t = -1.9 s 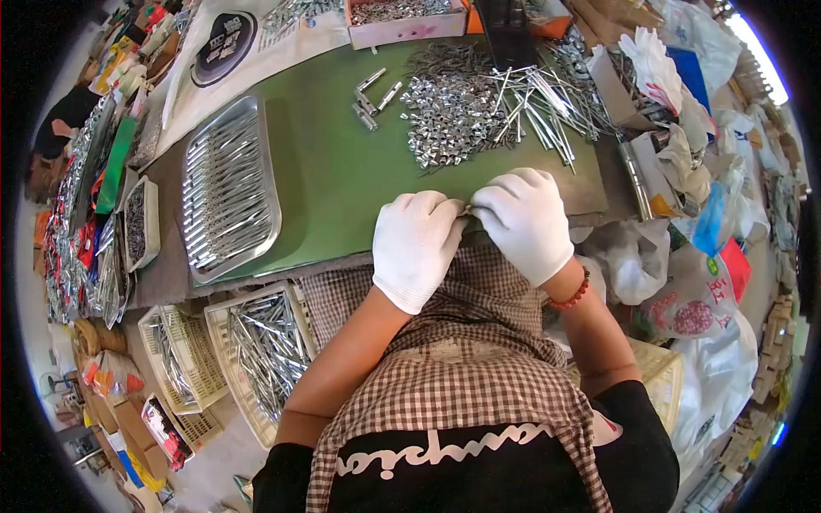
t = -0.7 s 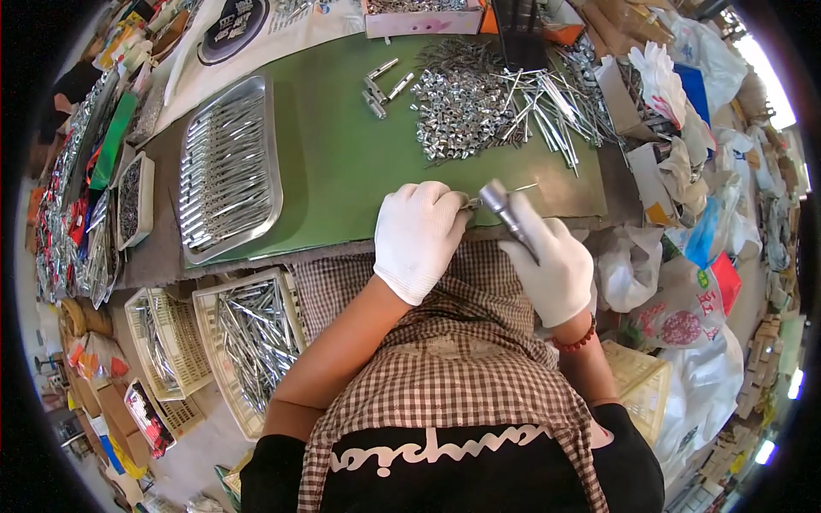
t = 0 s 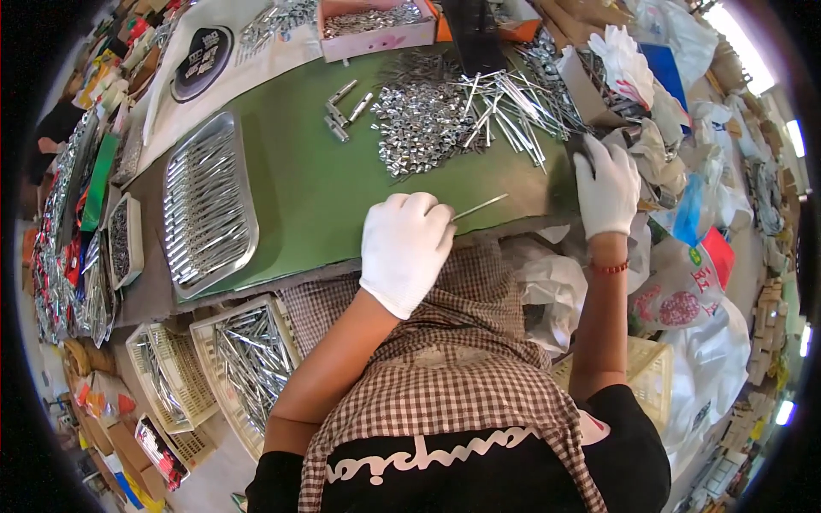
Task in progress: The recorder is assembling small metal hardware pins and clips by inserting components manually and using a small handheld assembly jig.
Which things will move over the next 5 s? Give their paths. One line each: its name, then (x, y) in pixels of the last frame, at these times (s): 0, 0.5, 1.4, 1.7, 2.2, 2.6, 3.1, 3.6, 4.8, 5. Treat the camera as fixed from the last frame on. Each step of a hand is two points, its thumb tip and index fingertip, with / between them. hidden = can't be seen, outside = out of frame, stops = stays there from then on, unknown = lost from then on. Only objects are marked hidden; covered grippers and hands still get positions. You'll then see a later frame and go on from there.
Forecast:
cylindrical steel tapping tool: (590, 149) (599, 161) (616, 186) stops
thin metal pin: (478, 206) (203, 158) hidden hidden hidden hidden hidden hidden hidden hidden
thin metal pin: hidden hidden (488, 201) (479, 215) (465, 213) (478, 208) (457, 218) hidden (352, 261) (333, 254)
short metal sleeve: (336, 128) (336, 128) (393, 187) (414, 209) (444, 220) (449, 219) (446, 220) hidden (312, 296) (301, 296)
left hand: (447, 227)/(446, 219) (193, 171)/(193, 165) (336, 131)/(344, 125) (396, 212)/(399, 204) (433, 230)/(436, 218) (438, 230)/(441, 215) (439, 232)/(441, 216) (434, 230)/(427, 226) (323, 295)/(315, 289) (313, 299)/(303, 291)
right hand: (584, 155)/(593, 136) (577, 116)/(580, 111) (514, 209)/(509, 203) (500, 216)/(498, 212) (490, 208)/(484, 202) (491, 153)/(493, 149) (474, 213)/(462, 203) (454, 232)/(442, 213) (352, 67)/(328, 61) (313, 80)/(311, 78)

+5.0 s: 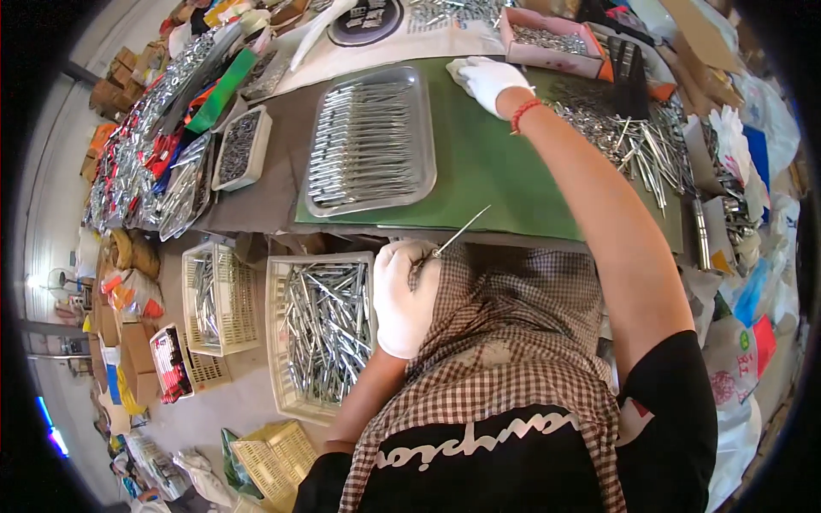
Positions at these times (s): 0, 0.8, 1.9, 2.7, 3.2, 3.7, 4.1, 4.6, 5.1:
crumpled white cloth: hidden (594, 214) (690, 207) stops
thin metal pin: (464, 228) (473, 202) (631, 181) (626, 168) (627, 174) (625, 172) hidden hidden hidden
short metal sleeve: (435, 254) (458, 237) (614, 200) (608, 189) (610, 193) (608, 193) (606, 198) (604, 204) (613, 214)
left hand: (432, 265)/(426, 255) (449, 246)/(458, 240) (611, 191)/(619, 197) (608, 194)/(612, 179) (613, 195)/(611, 179) (612, 198)/(603, 175) (604, 198)/(605, 183) (603, 205)/(605, 185) (609, 216)/(610, 206)
right hand: (461, 74)/(457, 71) (598, 247)/(596, 227) (646, 197)/(644, 189) (668, 198)/(669, 184) (644, 216)/(646, 209) (634, 216)/(635, 207) (649, 178)/(659, 163) (777, 287)/(782, 285) (747, 225)/(750, 215)

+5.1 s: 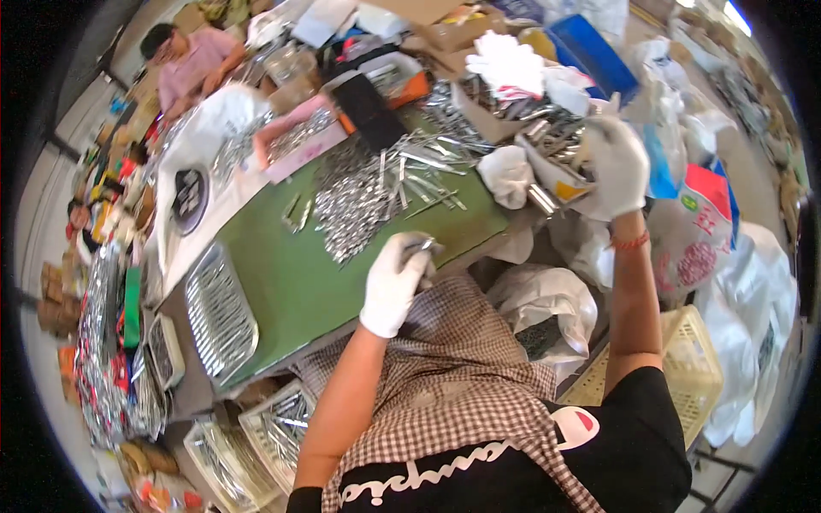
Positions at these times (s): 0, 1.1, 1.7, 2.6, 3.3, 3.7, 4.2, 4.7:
cylindrical steel tapping tool: (540, 199) (540, 199) (540, 199) (540, 199) (540, 199) (531, 190) (520, 180) (422, 291)
crumpled white cloth: (505, 174) (505, 174) (505, 174) (505, 174) (505, 174) (501, 169) (550, 128) (550, 128)
short metal sleeve: (430, 246) (372, 295) (381, 287) stops
thin metal pin: hidden hidden (398, 276) (402, 273) (405, 266) (407, 263) (406, 262) (415, 256)
left hand: (423, 253)/(425, 240) (368, 301)/(369, 297) (378, 297)/(375, 289) (385, 295)/(381, 287) (381, 299)/(374, 295) (378, 296)/(374, 285) (378, 297)/(374, 288) (381, 295)/(381, 286)
right hand: (593, 132)/(591, 119) (462, 206)/(460, 207) (420, 269)/(409, 265) (409, 252)/(403, 247) (397, 292)/(389, 285) (527, 171)/(528, 157) (529, 191)/(531, 166) (440, 307)/(417, 267)

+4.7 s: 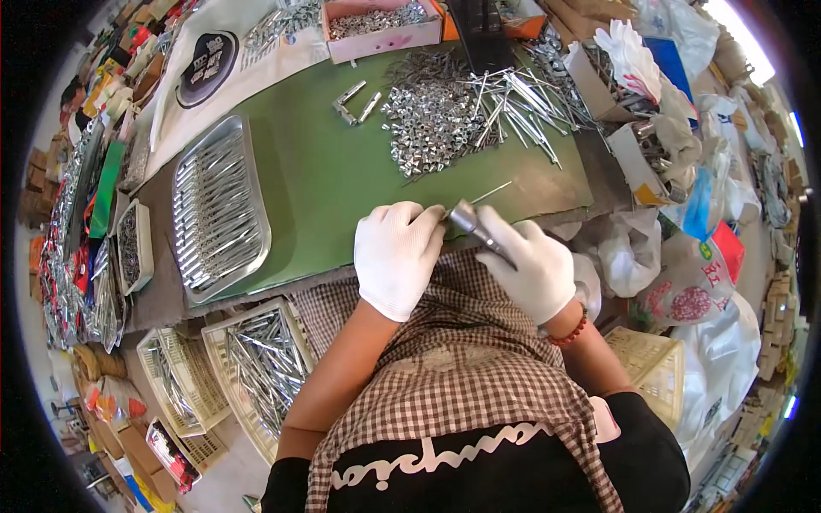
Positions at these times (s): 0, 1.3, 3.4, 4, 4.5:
cylindrical steel tapping tool: (484, 235) hidden (608, 166) stops
short metal sleeve: (345, 114) (345, 114) (456, 212) stops
left hand: (435, 226)/(438, 215) (284, 190)/(281, 184) (447, 221)/(445, 216) (450, 225)/(450, 215) (451, 225)/(453, 214)
right hand: (492, 257)/(487, 207) (560, 150)/(568, 140) (522, 164)/(512, 156) (497, 207)/(494, 201) (494, 207)/(491, 200)

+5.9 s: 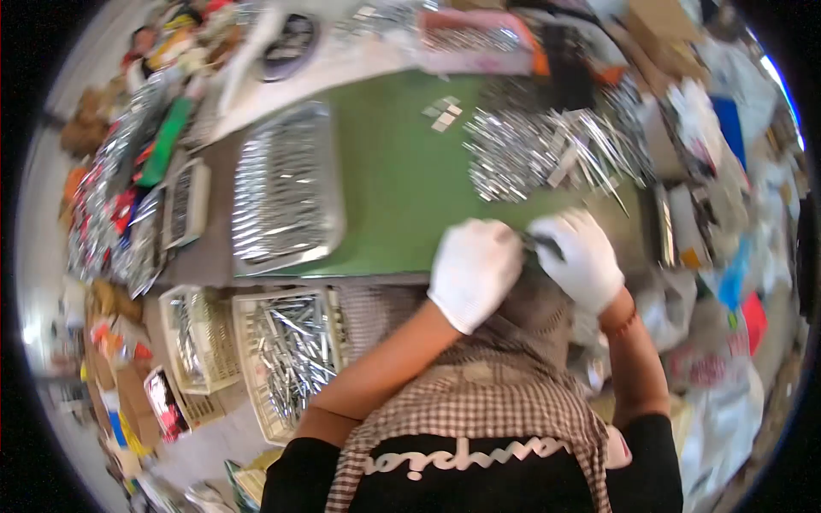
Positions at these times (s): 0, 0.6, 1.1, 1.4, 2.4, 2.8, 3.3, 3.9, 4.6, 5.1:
thin metal pin: hidden (537, 240) (563, 246) hidden hidden hidden hidden hidden hidden hidden
short metal sleeve: (440, 106) (440, 106) (440, 106) (440, 106) (440, 106) (453, 104) (490, 156) (537, 237) (530, 246) (528, 246)
left hand: (512, 254)/(504, 253) (527, 252)/(523, 243) (543, 255)/(535, 251) (446, 212)/(441, 207) (353, 113)/(353, 115) (448, 108)/(442, 104) (472, 227)/(477, 221) (519, 245)/(520, 236) (512, 253)/(516, 243) (513, 255)/(517, 244)
right hand: (542, 245)/(534, 232) (560, 248)/(554, 231) (624, 227)/(629, 208) (596, 222)/(596, 208) (592, 228)/(592, 215) (582, 224)/(583, 211) (594, 210)/(591, 199) (562, 242)/(559, 234) (554, 247)/(550, 239) (560, 202)/(558, 196)

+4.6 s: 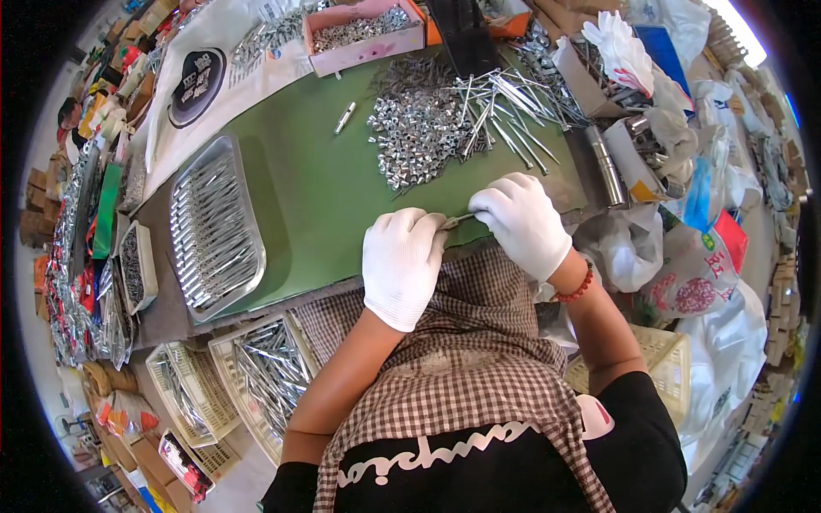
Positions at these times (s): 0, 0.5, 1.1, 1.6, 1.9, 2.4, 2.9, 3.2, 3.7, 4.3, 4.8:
cylindrical steel tapping tool: (605, 165) (605, 165) (605, 165) (605, 165) (600, 151) (492, 234) (568, 149) (591, 193) stops
thin metal pin: (467, 215) (475, 210) (461, 219) (476, 209) (484, 202) (470, 214) (474, 213) (336, 185) (196, 169) (193, 173) (196, 176)
left hand: (440, 233)/(441, 222) (441, 235)/(442, 223) (444, 234)/(442, 224) (441, 236)/(440, 224) (442, 233)/(440, 222) (445, 234)/(440, 224) (448, 228)/(444, 222) (354, 217)/(350, 211) (188, 177)/(189, 177) (183, 180)/(184, 182) (188, 189)/(191, 186)
right hand: (484, 215)/(478, 208) (480, 167)/(476, 161) (470, 208)/(471, 200) (466, 232)/(459, 221) (590, 166)/(602, 130) (485, 259)/(494, 200) (579, 162)/(586, 137) (557, 139)/(562, 133) (567, 148)/(572, 141) (564, 148)/(567, 140) (510, 134)/(491, 118)

